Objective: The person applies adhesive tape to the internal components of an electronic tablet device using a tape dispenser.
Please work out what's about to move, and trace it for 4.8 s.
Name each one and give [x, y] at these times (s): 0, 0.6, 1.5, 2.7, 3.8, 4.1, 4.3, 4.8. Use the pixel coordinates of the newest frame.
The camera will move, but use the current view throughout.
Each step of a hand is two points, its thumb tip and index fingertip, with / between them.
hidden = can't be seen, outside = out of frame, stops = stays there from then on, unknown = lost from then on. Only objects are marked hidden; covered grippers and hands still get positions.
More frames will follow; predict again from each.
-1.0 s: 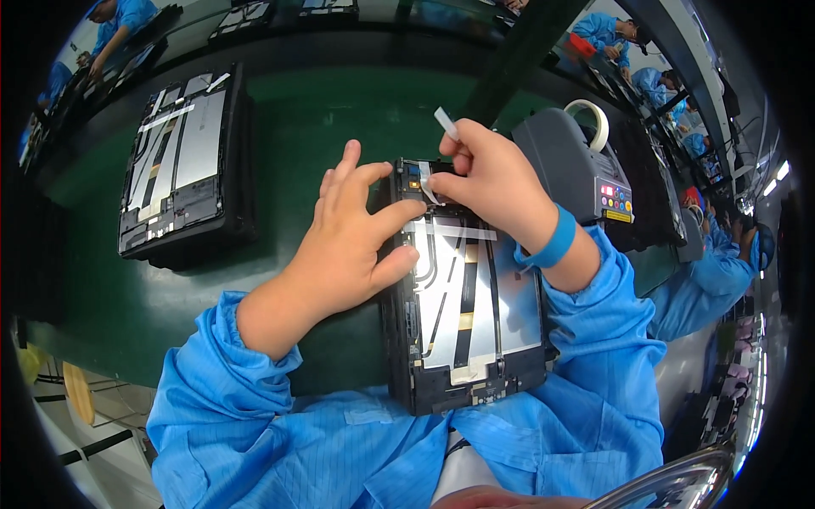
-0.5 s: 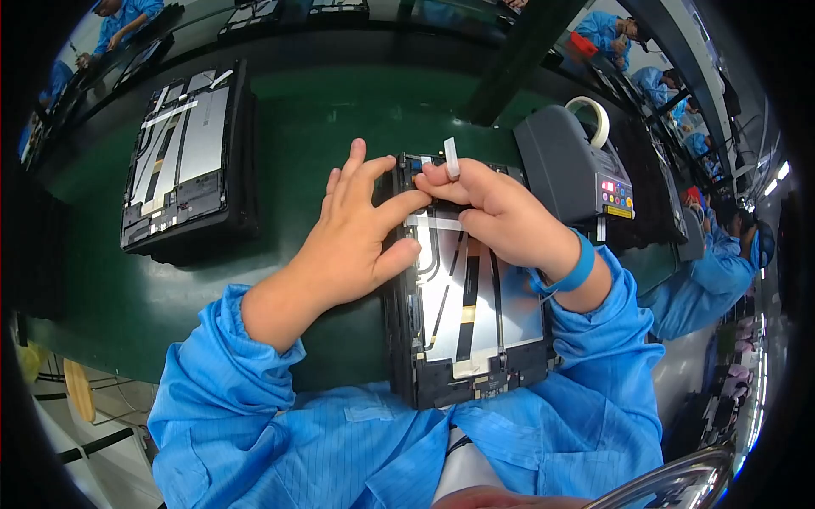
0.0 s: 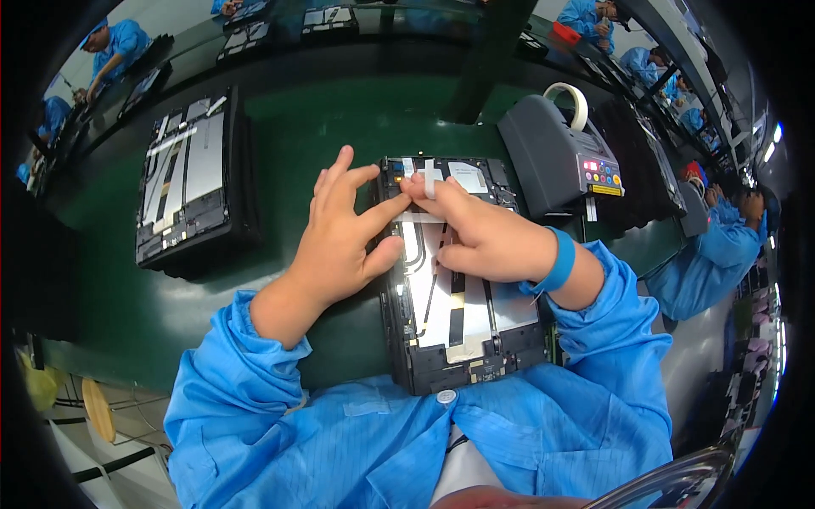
opened tablet with silver panel: [458, 274] [458, 274] [458, 274] [458, 274] [440, 256] [207, 177] [152, 171] [175, 159]
white tape strip: [409, 169] [409, 169] hidden hidden [382, 153] [158, 86] [131, 112] [163, 111]
white tape strip: [591, 209] [591, 209] [536, 184] [467, 195] [482, 155] [268, 61] [191, 94] [215, 93]
left hand: [400, 245]/[400, 201] [467, 347]/[462, 335] [467, 217]/[481, 194] [464, 194]/[460, 186] [369, 264]/[336, 197] [143, 195]/[148, 135] [115, 172]/[124, 143] [133, 161]/[129, 139]
right hand: [443, 246]/[417, 193] [504, 328]/[508, 306] [536, 228]/[541, 190] [484, 187]/[489, 189] [527, 303]/[503, 215] [507, 327]/[478, 227] [497, 328]/[473, 266] [517, 302]/[509, 271]

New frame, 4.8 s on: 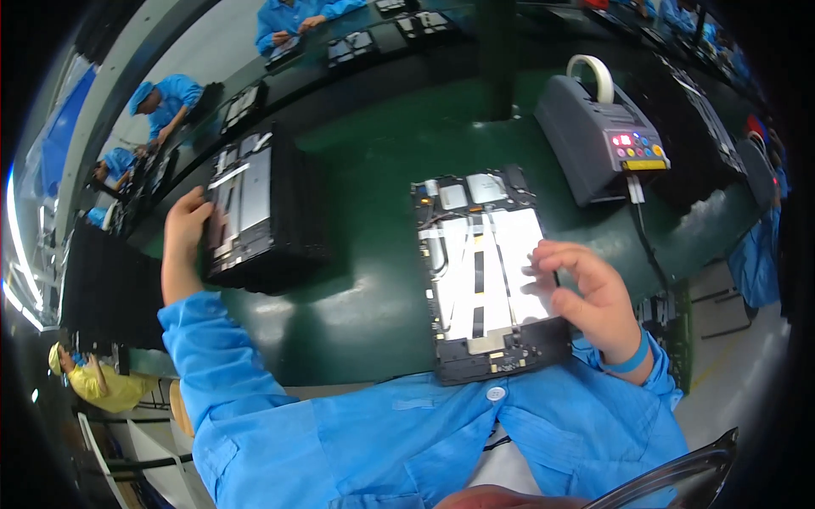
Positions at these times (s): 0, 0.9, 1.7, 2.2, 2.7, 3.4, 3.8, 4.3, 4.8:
white tape strip: [633, 190] [575, 245] [468, 198] [396, 197] [420, 183] [423, 218] [431, 197] stops
white tape strip: [639, 190] [582, 237] [471, 193] [398, 178] [416, 158] [424, 183] [437, 175] [430, 152] [434, 207]
left hand: [203, 208]/[196, 190] [486, 299]/[494, 270] [413, 259]/[407, 228] [421, 257]/[417, 230] [421, 255]/[427, 223] stops
right hand: [549, 301]/[539, 269] [578, 261]/[569, 268] [470, 238]/[472, 222] [427, 204]/[415, 189] [441, 199]/[437, 181] [431, 207]/[436, 203] [439, 197]/[451, 199] [447, 191]/[443, 176] [462, 237]/[438, 208]

